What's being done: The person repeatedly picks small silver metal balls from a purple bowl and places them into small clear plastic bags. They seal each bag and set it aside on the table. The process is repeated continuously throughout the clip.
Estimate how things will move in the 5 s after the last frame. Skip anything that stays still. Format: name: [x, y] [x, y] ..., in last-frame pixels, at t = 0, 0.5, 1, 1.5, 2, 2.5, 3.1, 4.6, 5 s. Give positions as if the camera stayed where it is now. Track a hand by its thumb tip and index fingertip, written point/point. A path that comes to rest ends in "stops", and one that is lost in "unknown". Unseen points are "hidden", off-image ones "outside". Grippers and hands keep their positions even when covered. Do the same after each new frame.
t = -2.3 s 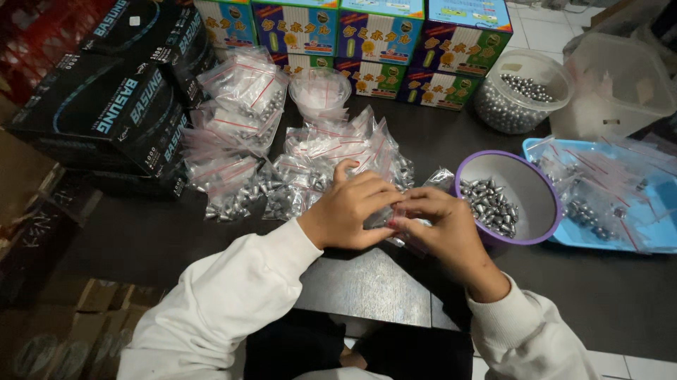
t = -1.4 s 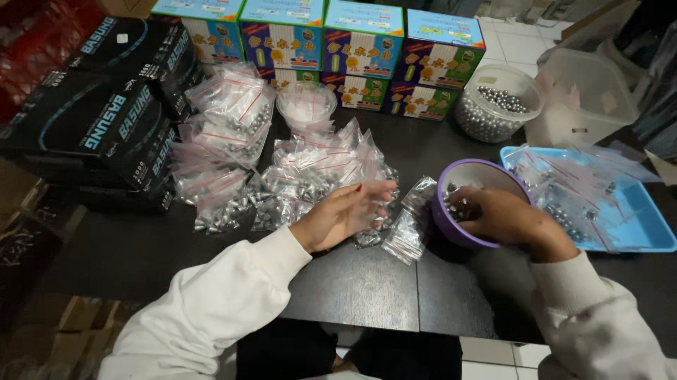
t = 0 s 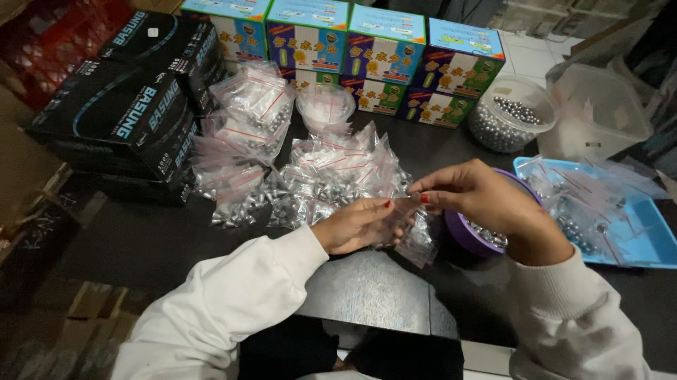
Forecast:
handful of silver metal pieces: [417, 196] [408, 192] [412, 192] [415, 182] hidden hidden hidden hidden hidden
left hand: [392, 203]/[414, 207] [391, 200]/[408, 210] [390, 198]/[404, 208] [391, 196]/[406, 205] [389, 204]/[414, 198] [387, 198]/[413, 198] [382, 191]/[410, 192] [390, 205]/[412, 198] [392, 209]/[397, 202]
right hand: [420, 201]/[409, 192] [410, 195]/[404, 191] [418, 191]/[403, 180] [417, 180]/[415, 150] [457, 167]/[450, 153] [473, 223]/[465, 210] [476, 213]/[474, 213] [451, 189]/[448, 176] [487, 197]/[486, 192]

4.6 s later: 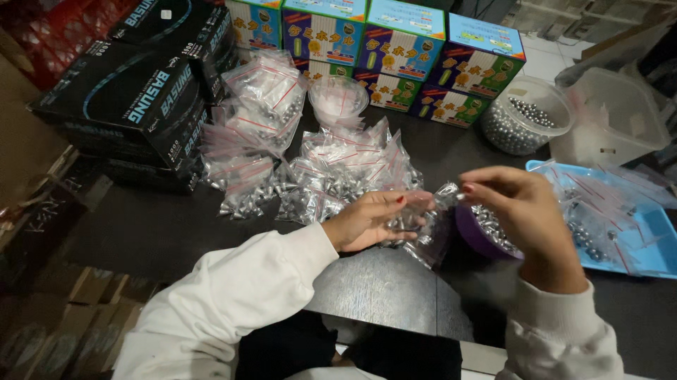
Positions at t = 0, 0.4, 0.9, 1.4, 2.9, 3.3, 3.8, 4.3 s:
small clear zip bag: [407, 214] [401, 214] [409, 218] [411, 217] [416, 217] [416, 212] [408, 206] [418, 197]
left hand: [406, 201]/[428, 196] [407, 206]/[413, 199] [415, 204]/[413, 200] [409, 197]/[406, 191] [411, 194]/[409, 196] [398, 188]/[401, 185] [403, 198]/[401, 186] [430, 241]/[425, 243]
right hand: [469, 189]/[466, 175] [502, 199]/[501, 194] [416, 210]/[417, 207] [419, 207]/[424, 202] [425, 204]/[427, 204] [437, 207]/[445, 197] [431, 264]/[436, 267] [439, 252]/[437, 253]

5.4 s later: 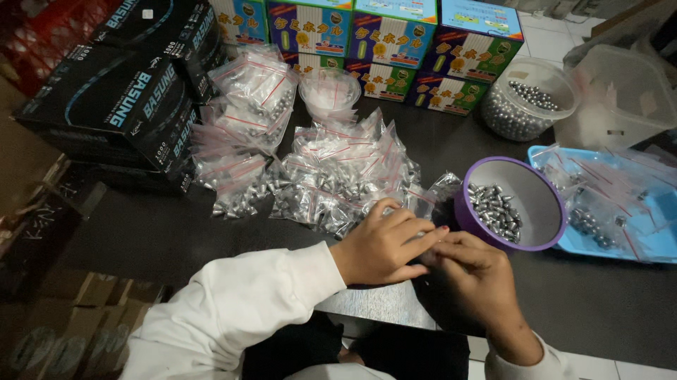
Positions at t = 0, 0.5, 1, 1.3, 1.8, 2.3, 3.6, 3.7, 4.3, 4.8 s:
small clear zip bag: [429, 249] [420, 252] [400, 212] [395, 209] [395, 205] [391, 211] [395, 214] [396, 212] [401, 210] [402, 212]
handful of silver metal pieces: hidden hidden [479, 201] [477, 196] [472, 201] [469, 192] [419, 196] [420, 191] [426, 190] [421, 195]
left hand: [427, 272]/[444, 231] [432, 276]/[442, 236] [395, 192]/[422, 202] [396, 188]/[421, 192] [382, 172]/[423, 187] [387, 185]/[419, 187] [395, 184]/[417, 195] [396, 183]/[413, 196] [395, 185]/[417, 198] [398, 190]/[419, 200]
right hand: [438, 256]/[428, 252] [447, 262]/[444, 252] [472, 215]/[465, 192] [471, 212]/[471, 200] [461, 209]/[464, 197] [476, 199]/[471, 194] [423, 198]/[417, 193] [425, 190]/[418, 184] [431, 184]/[422, 180] [424, 191]/[420, 187]

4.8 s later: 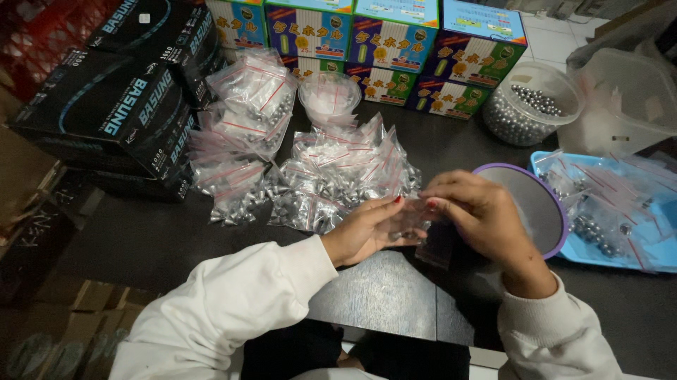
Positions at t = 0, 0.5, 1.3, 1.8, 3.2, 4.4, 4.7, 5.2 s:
left hand: [402, 198]/[423, 208] [401, 196]/[422, 207] [398, 192]/[427, 200] [407, 207]/[431, 210] [405, 200]/[426, 209] [406, 204]/[401, 205] [405, 208]/[399, 213] [407, 204]/[401, 211]
right hand: [428, 200]/[424, 196] [449, 196]/[441, 189] [476, 217]/[474, 215] [492, 199]/[489, 192] [451, 189]/[452, 172] [419, 204]/[418, 205] [414, 209]/[416, 209] [414, 210]/[414, 210]

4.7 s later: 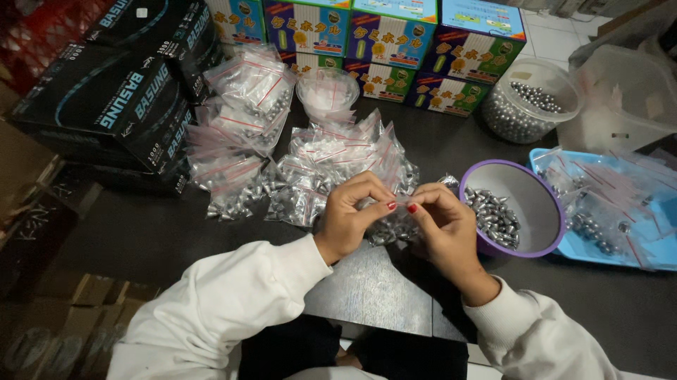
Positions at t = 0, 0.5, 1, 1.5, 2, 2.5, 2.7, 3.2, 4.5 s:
small clear zip bag: [396, 223] [395, 223] [394, 220] [396, 223] [395, 221] [401, 215] [395, 206] [390, 201] [390, 201]
left hand: [397, 203]/[392, 208] [400, 199]/[395, 206] [397, 195]/[393, 201] [402, 200]/[399, 202] [397, 194]/[395, 197] [391, 187]/[388, 189] [374, 174]/[373, 174] [370, 174]/[368, 159] [414, 245]/[409, 257]
right hand: [408, 204]/[410, 204] [408, 205]/[408, 206] [406, 205]/[406, 200] [405, 207]/[408, 204] [409, 203]/[411, 199] [426, 201]/[426, 197] [424, 196]/[422, 190] [415, 215]/[407, 194] [381, 298]/[369, 299]

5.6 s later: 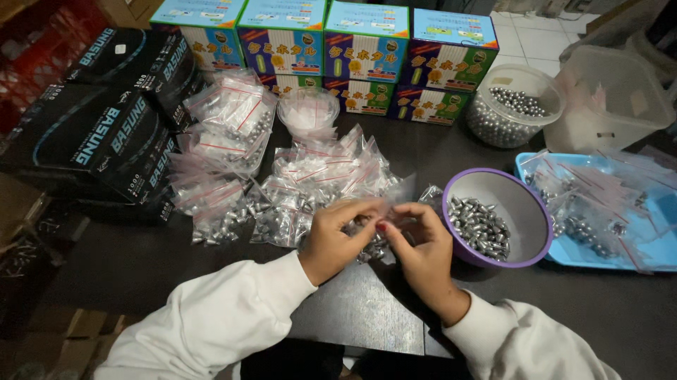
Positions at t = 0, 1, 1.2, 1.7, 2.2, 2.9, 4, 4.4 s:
small clear zip bag: [391, 201] [379, 208] [379, 216] [382, 217] [383, 221] [382, 220] [372, 222] [368, 230]
left hand: [381, 216]/[386, 198] [377, 222]/[376, 202] [380, 225]/[381, 202] [378, 228]/[379, 214] [377, 229]/[374, 222] [375, 229]/[374, 216] [386, 237]/[385, 198] [381, 244]/[384, 215]
right hand: [379, 225]/[392, 211] [379, 229]/[376, 226] [383, 227]/[384, 213] [383, 235]/[391, 235] [382, 236]/[392, 232] [376, 234]/[384, 239] [391, 224]/[390, 217] [376, 237]/[377, 223]

